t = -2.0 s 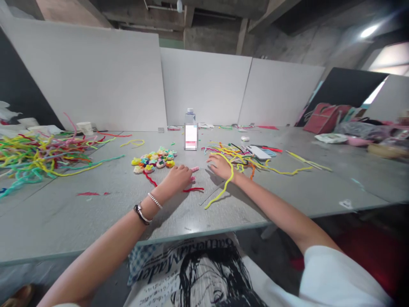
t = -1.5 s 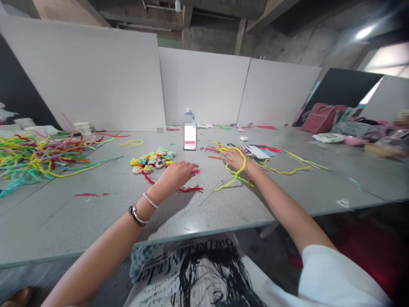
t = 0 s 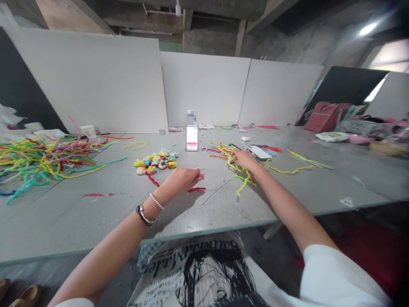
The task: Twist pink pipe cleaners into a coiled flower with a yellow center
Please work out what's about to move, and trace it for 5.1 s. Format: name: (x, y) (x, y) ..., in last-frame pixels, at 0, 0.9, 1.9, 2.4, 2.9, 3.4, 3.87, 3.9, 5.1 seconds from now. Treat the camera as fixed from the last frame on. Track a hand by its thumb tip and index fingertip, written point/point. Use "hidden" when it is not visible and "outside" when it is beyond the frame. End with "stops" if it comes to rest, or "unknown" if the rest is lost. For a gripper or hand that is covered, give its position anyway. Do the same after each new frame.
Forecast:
pink pipe cleaner coil: (201, 177) (198, 166) (197, 167) (198, 167) (201, 171) (200, 169) stops
yellow pipe cleaner: (246, 177) (244, 192) (203, 163) (205, 162) (204, 165) (204, 169) (205, 164) stops
left hand: (203, 177)/(198, 174) (199, 168)/(194, 170) (200, 169)/(194, 173) (200, 169)/(194, 171) (203, 174)/(197, 175) (202, 172)/(195, 176) (202, 171)/(198, 171) (202, 171)/(198, 171) (199, 168)/(198, 168)
right hand: (235, 160)/(232, 156) (212, 159)/(206, 155) (208, 162)/(205, 161) (210, 162)/(208, 161) (207, 166)/(207, 167) (205, 170)/(205, 170) (210, 166)/(207, 165) stops

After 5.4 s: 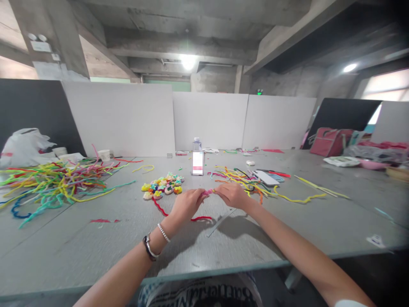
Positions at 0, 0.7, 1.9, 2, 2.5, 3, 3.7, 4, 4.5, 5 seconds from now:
pink pipe cleaner coil: (207, 193) (208, 195) (207, 193) (206, 190) (200, 190) (195, 182) (201, 185) (194, 185) (194, 187) (197, 188)
yellow pipe cleaner: (213, 192) hidden hidden hidden (206, 195) (203, 198) (255, 218) (254, 218) (249, 217) (249, 217)
left hand: (206, 196)/(206, 195) (208, 198)/(206, 197) (206, 196)/(205, 196) (206, 191)/(205, 194) (202, 185)/(203, 189) (201, 184)/(204, 186) (208, 191)/(208, 197) (200, 183)/(202, 186) (201, 183)/(202, 191) (204, 187)/(205, 196)
right hand: (217, 194)/(214, 194) (215, 196)/(213, 197) (214, 193)/(213, 194) (214, 193)/(213, 193) (208, 198)/(209, 199) (202, 201)/(203, 211) (204, 199)/(203, 211) (202, 200)/(201, 211) (202, 203)/(201, 212) (204, 206)/(201, 211)

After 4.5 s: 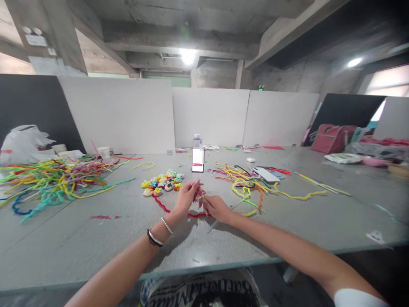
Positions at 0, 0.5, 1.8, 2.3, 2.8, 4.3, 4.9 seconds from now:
pink pipe cleaner coil: (194, 184) (196, 185) (182, 199) stops
yellow pipe cleaner: (249, 213) (249, 213) (215, 212) (211, 205) (209, 201) (200, 183) (203, 211)
left hand: (201, 180)/(202, 187) (204, 184)/(205, 193) (203, 200)/(205, 207) (204, 199)/(207, 205) (204, 198)/(205, 201) (205, 207)/(211, 206) (209, 205)/(218, 199)
right hand: (202, 200)/(201, 209) (204, 203)/(201, 207) (202, 195)/(202, 195) (203, 194)/(204, 196) (203, 191)/(204, 193) (205, 208)/(199, 199) (207, 202)/(203, 184)

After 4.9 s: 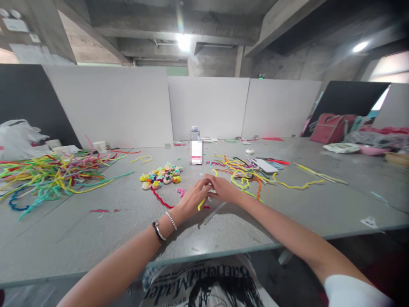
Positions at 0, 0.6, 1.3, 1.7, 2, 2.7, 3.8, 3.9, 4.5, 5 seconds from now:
yellow pipe cleaner: (202, 202) (208, 180) (208, 173) (207, 174) (207, 176) (209, 180) (210, 178) (210, 178) (209, 179) (209, 183)
left hand: (207, 197)/(216, 191) (203, 195)/(202, 189) (197, 182)/(196, 180) (195, 181)/(196, 178) (195, 182)/(196, 179) (198, 184)/(201, 182) (202, 184)/(204, 182) stops
right hand: (206, 193)/(202, 176) (214, 180)/(213, 181) (215, 176)/(212, 175) (217, 176)/(213, 175) (217, 177)/(213, 177) (219, 180)/(215, 182) (220, 179)/(216, 179) (220, 179)/(216, 180) (215, 180)/(214, 181) (217, 183)/(213, 185)

